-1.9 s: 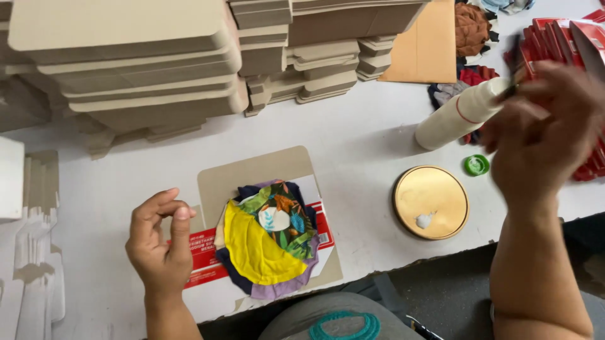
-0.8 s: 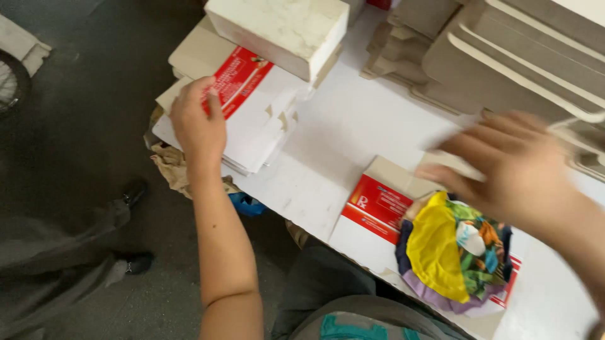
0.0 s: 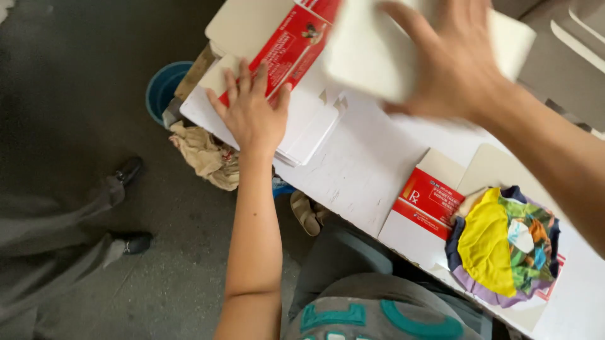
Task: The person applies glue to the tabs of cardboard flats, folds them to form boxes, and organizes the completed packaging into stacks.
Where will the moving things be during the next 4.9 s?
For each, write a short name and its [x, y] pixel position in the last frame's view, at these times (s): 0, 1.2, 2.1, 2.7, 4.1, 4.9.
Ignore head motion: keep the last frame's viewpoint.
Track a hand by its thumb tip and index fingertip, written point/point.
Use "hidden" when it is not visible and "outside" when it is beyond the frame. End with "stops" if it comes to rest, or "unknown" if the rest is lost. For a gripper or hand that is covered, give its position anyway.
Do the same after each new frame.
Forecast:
white rectangular block: [425, 49] [474, 197] stops
thick stack of red and white carton flats: [274, 71] [266, 68] [305, 99] [333, 86] [307, 97] [293, 84]
left hand: [284, 88]/[262, 67] [191, 146]/[178, 138] [253, 188]/[202, 159] [280, 192]/[245, 141] [252, 180]/[238, 159] [251, 169]/[225, 154]
right hand: [389, 108]/[383, 7] [321, 2]/outside [369, 65]/[361, 35] [397, 91]/[390, 63] [384, 111]/[372, 80] [381, 94]/[375, 47]

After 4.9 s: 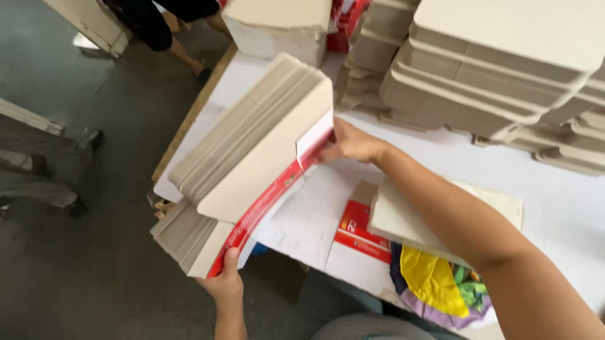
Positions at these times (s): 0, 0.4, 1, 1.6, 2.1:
thick stack of red and white carton flats: [255, 165] [251, 177] [246, 175] [254, 166] [232, 181]
left hand: [232, 247]/[207, 239] [172, 264]/[167, 239] [189, 274]/[158, 236] [239, 266]/[227, 253] [178, 254]/[180, 236]
right hand: [319, 158]/[305, 124] [308, 174]/[300, 133] [309, 161]/[302, 122] [317, 167]/[300, 152] [289, 160]/[281, 118]

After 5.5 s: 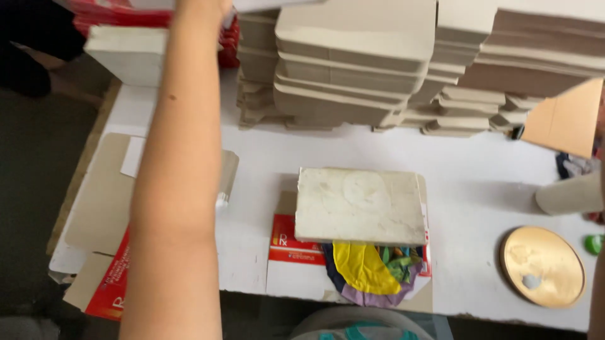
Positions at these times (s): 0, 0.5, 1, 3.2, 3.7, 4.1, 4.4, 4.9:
bundle of red and beige carton flats: hidden hidden [355, 196] [404, 238] stops
bundle of folded red and beige carton flats: hidden hidden hidden outside outside [379, 48] [355, 73] [322, 165]

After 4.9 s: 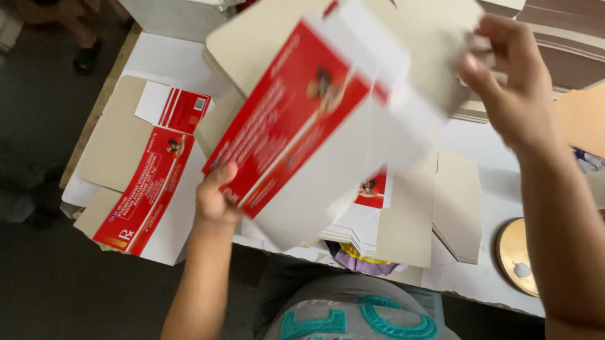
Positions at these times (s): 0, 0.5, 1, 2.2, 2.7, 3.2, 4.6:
bundle of folded red and beige carton flats: [326, 118] [340, 160] [326, 176] [375, 158] hidden hidden [392, 167]
single red and white carton flat: hidden hidden hidden [281, 157] [289, 174] [289, 167] [294, 163]
left hand: [229, 169]/[251, 145] [236, 168]/[255, 158] [240, 148]/[258, 151] [226, 140]/[258, 152] [243, 142]/[270, 153] [237, 138]/[265, 145] [275, 147]/[286, 149]
right hand: [456, 68]/[477, 35] [469, 148]/[472, 142] [453, 178]/[485, 143] [421, 152]/[418, 90] unknown

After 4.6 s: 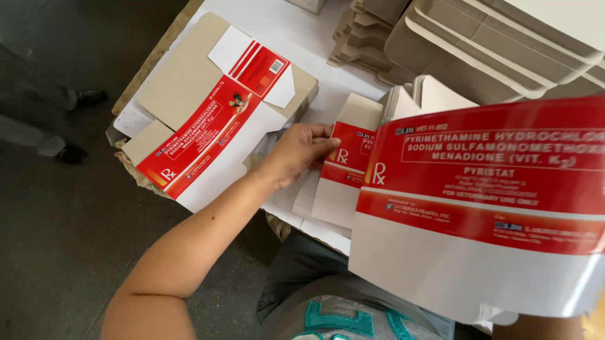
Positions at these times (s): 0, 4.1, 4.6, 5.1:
bundle of folded red and beige carton flats: [482, 194] outside stops
single red and white carton flat: [350, 161] [400, 166] [393, 167] [393, 166]
left hand: [336, 138]/[344, 144] [331, 156]/[332, 134] [323, 158]/[322, 137] [332, 166]/[324, 131]

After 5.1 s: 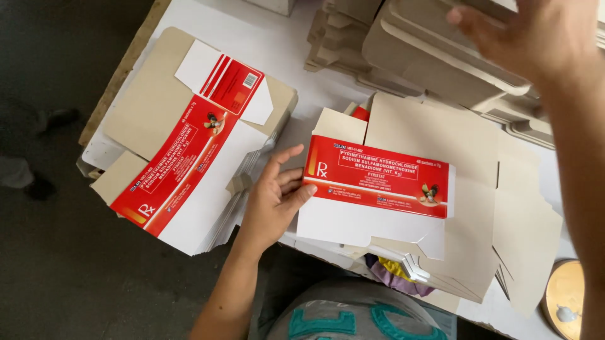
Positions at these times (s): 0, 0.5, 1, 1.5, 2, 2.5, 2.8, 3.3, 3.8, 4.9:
single red and white carton flat: [378, 181] [381, 189] [391, 211] [392, 210] [387, 209] [387, 210] [384, 210] [388, 214] [374, 215] [378, 203]
left hand: [314, 187]/[301, 148] [316, 184]/[315, 152] [333, 169]/[343, 170] [324, 192]/[315, 170] [318, 189]/[312, 178] [312, 186]/[308, 190] [311, 186]/[306, 192] [321, 181]/[313, 181] [311, 176]/[302, 181] [313, 186]/[297, 200]

